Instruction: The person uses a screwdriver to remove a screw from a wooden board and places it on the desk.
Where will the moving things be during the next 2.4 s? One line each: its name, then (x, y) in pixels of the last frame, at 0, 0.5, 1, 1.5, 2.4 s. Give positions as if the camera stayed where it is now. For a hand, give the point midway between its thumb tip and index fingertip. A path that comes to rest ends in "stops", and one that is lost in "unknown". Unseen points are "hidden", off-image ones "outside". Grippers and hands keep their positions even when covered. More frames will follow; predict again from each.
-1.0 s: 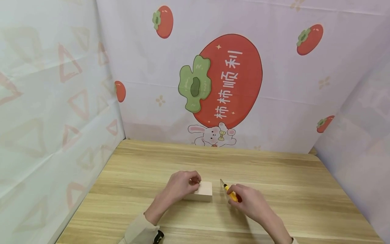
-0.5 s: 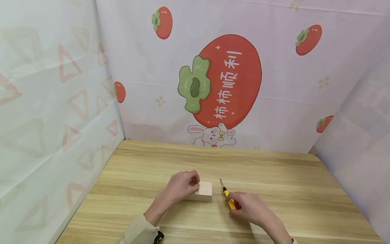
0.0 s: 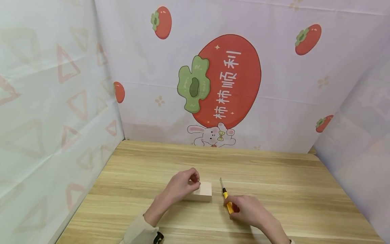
small metal screw: (200, 183) (195, 180) (183, 178) (177, 183) (177, 202)
left hand: (199, 184) (195, 183) (185, 181) (180, 188) (180, 209)

